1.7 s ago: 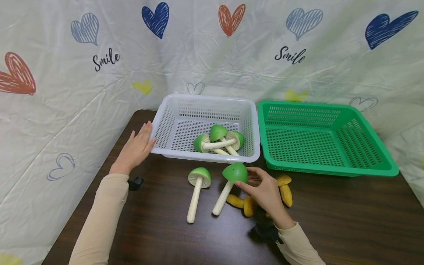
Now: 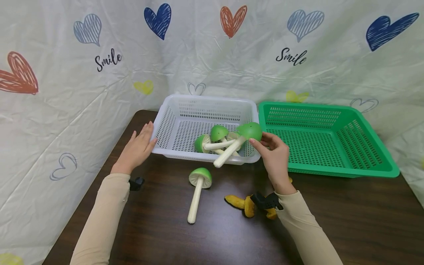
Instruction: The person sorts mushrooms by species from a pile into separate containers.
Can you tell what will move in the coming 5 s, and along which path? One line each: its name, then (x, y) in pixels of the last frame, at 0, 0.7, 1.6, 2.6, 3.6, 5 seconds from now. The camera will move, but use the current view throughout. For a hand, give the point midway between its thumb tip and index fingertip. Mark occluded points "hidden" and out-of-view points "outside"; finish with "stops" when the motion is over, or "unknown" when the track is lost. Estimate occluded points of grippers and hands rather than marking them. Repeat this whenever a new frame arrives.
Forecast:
green-capped mushroom with white stem: (238, 144) (231, 137) (228, 150) stops
right hand: (261, 135) (253, 134) (249, 144) (224, 174) (211, 176) (209, 178)

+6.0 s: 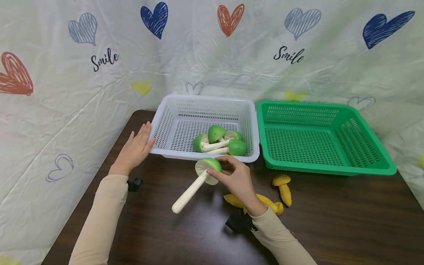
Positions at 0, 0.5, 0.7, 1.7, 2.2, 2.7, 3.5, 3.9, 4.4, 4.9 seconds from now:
green-capped mushroom with long white stem: (197, 183) (210, 163) (214, 158) (219, 137) (213, 140) stops
right hand: (216, 166) (233, 147) (237, 143) (240, 127) (233, 129) (233, 131) (300, 134) (363, 142) (369, 151) (371, 151)

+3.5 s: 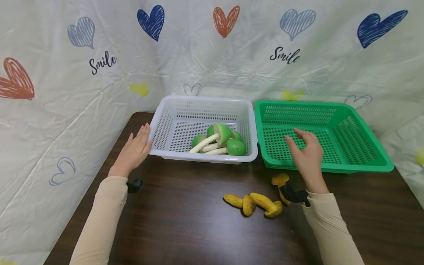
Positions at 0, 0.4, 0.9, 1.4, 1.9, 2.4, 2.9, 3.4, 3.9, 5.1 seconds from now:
yellow mushroom with tapered stem: (240, 202) (240, 202) (240, 202) (240, 202) (240, 202) (240, 202) (240, 202) (240, 204) (240, 200) (247, 186)
right hand: (297, 133) (359, 140) (366, 148) stops

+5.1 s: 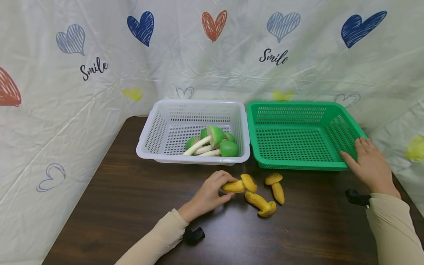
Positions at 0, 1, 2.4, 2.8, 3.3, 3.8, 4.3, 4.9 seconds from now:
yellow mushroom with tapered stem: (240, 185) (260, 160) (265, 153) (266, 152) (282, 152) stops
left hand: (241, 188) (259, 163) (265, 155) (264, 154) (264, 154) (263, 156) (263, 156) (267, 176)

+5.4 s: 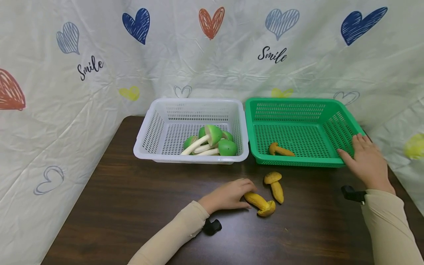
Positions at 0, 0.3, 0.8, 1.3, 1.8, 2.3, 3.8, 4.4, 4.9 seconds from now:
yellow mushroom with thick curved stem: (261, 204) (261, 204) (263, 203) (264, 200) (264, 198) (263, 194) (265, 176) (267, 167) (266, 159)
left hand: (260, 200) (261, 200) (262, 200) (263, 198) (263, 196) (263, 193) (265, 175) (266, 167) (266, 161)

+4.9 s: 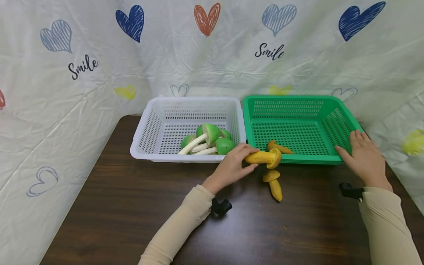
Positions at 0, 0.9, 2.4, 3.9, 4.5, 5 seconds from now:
left hand: (265, 159) (266, 150) (265, 149) (285, 187) stops

